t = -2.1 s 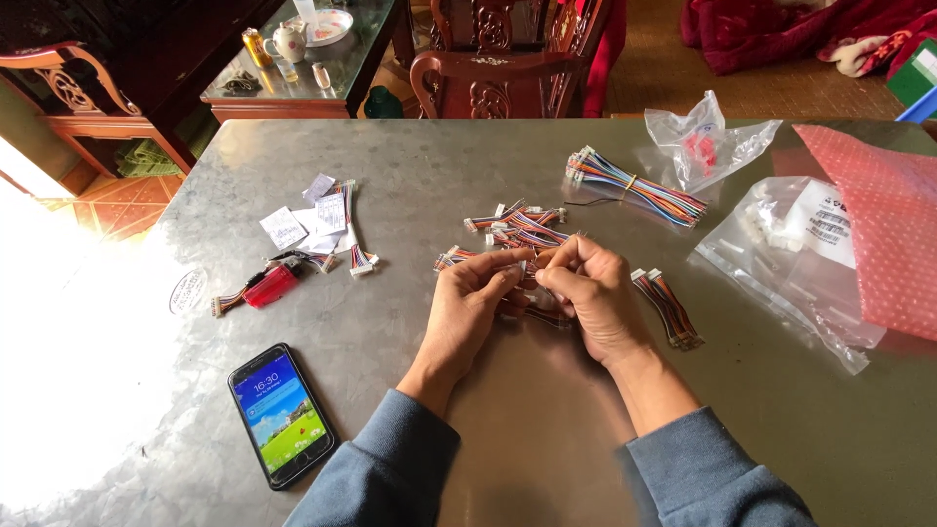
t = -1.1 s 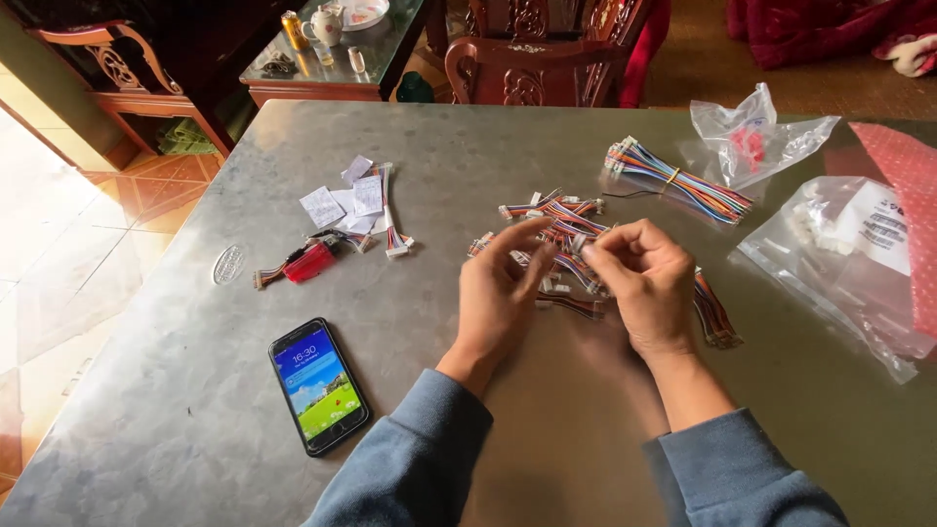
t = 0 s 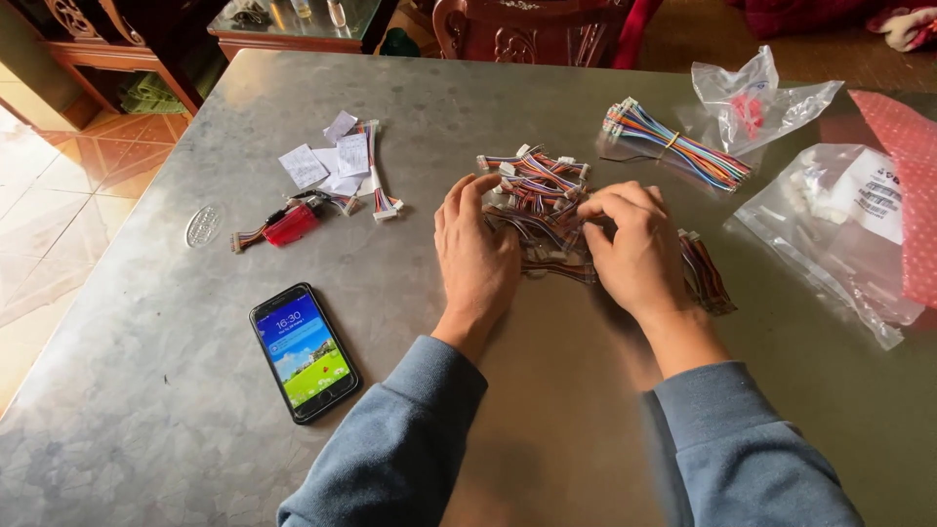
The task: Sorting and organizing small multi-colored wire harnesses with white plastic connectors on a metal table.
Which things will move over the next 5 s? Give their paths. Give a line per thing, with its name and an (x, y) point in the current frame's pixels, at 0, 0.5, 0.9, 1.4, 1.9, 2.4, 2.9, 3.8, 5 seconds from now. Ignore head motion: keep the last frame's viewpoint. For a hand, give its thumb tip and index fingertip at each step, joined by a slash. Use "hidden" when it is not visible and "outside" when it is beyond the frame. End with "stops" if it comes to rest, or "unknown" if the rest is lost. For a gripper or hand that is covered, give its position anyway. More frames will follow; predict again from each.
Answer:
short multicolored wire harness: (583, 225) (593, 197) (579, 190) (584, 191) (582, 194) (577, 193) (580, 194) (577, 196) (563, 192)
left hand: (504, 238)/(498, 181) (558, 238)/(549, 251) (561, 228)/(559, 207) (555, 214)/(556, 216) (567, 230)/(564, 228) (560, 232)/(554, 228) (551, 233)/(556, 238) (553, 233)/(559, 232) (551, 220)/(555, 224)
right hand: (593, 229)/(583, 215) (600, 202)/(604, 200) (567, 201)/(570, 208) (564, 189)/(568, 207) (564, 195)/(573, 207) (577, 182)/(583, 193) (547, 211)/(561, 214) (576, 182)/(581, 209) (554, 203)/(565, 200)

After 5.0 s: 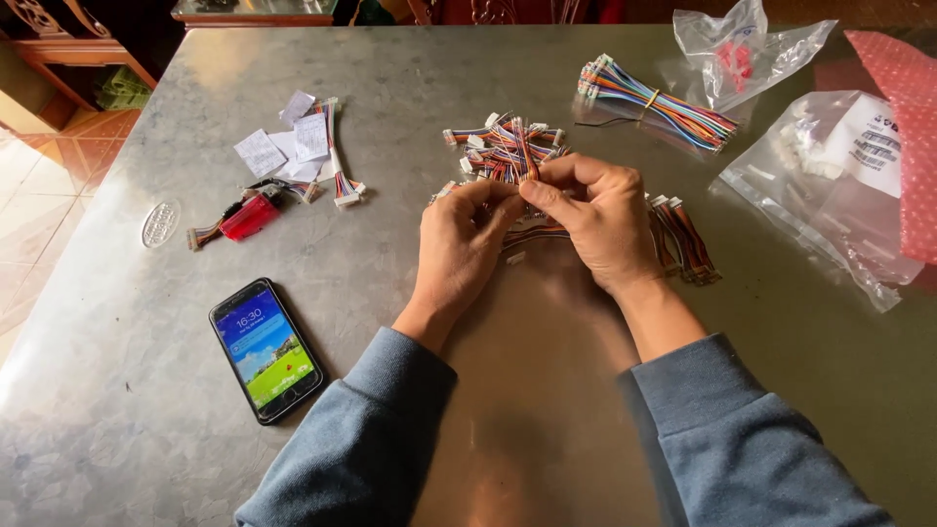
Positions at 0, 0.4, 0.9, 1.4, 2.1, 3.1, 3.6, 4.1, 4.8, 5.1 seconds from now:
short multicolored wire harness: (529, 164) (551, 168) (577, 156) (557, 177) (536, 188) (531, 186) (531, 187) (545, 180) stops
small white plastic connector: (515, 258) (515, 258) (514, 248) (501, 185) (510, 184) (515, 189) stops
left hand: (517, 195)/(522, 199) (531, 216)/(533, 210) (531, 254)/(522, 250) (513, 188)/(504, 169) (506, 184)/(513, 160) (506, 187)/(510, 171) (511, 184)/(513, 179) (516, 200)/(521, 168) stops
right hand: (518, 177)/(530, 173) (528, 176)/(534, 175) (563, 164)/(564, 168) (541, 181)/(546, 178) (526, 200)/(531, 194) (530, 187)/(530, 190) (526, 194)/(532, 187) (541, 201)/(549, 198) stops

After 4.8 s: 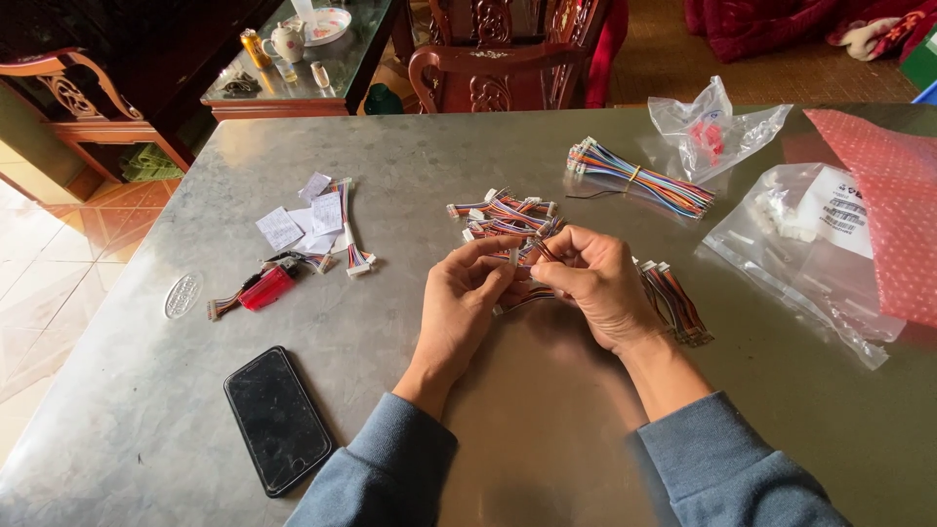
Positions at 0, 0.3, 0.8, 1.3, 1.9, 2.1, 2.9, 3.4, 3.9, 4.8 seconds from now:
right hand: (535, 272)/(541, 269) (535, 272)/(541, 269) (532, 265)/(534, 257) (519, 268)/(522, 261) (520, 268)/(528, 255) (527, 267)/(537, 262) stops

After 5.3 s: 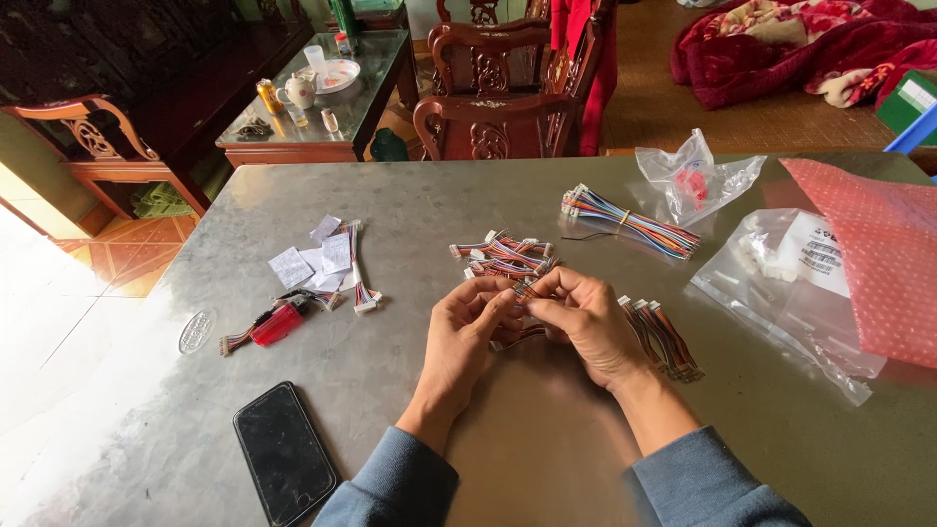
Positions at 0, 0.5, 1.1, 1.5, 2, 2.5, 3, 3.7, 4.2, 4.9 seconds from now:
right hand: (526, 305)/(527, 301) (530, 304)/(538, 301) (532, 309)/(542, 307) (522, 307)/(529, 300) (522, 312)/(524, 305) (530, 304)/(540, 301) (529, 309)/(542, 306) (525, 310)/(532, 301) (525, 311)/(529, 304) (531, 311)/(547, 310)

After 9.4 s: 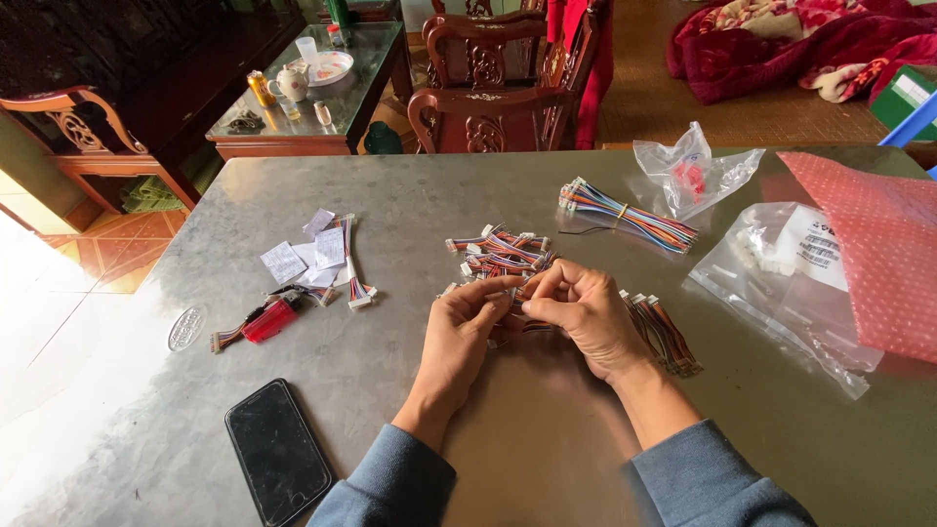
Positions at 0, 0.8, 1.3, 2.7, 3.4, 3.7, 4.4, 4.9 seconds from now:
short multicolored wire harness: (529, 290) (527, 292) (605, 275) (649, 333) stops
small white plastic connector: (512, 294) (514, 296) (593, 267) (634, 299) stops
short multicolored wire harness: (523, 328) (523, 328) (523, 328) (532, 275) (517, 273) (536, 273) (561, 259) (549, 264)
left hand: (510, 299)/(521, 279) (506, 299)/(520, 282) (506, 331)/(500, 324) (479, 297)/(485, 288) (500, 297)/(509, 305) (512, 301)/(516, 309) (497, 328)/(491, 300) (499, 300)/(491, 300)
right hand: (524, 307)/(535, 304) (525, 307)/(532, 302) (600, 277)/(612, 282) (539, 292)/(539, 267) (524, 279)/(525, 291) (519, 277)/(521, 277) (539, 279)/(539, 280) (524, 290)/(528, 288)

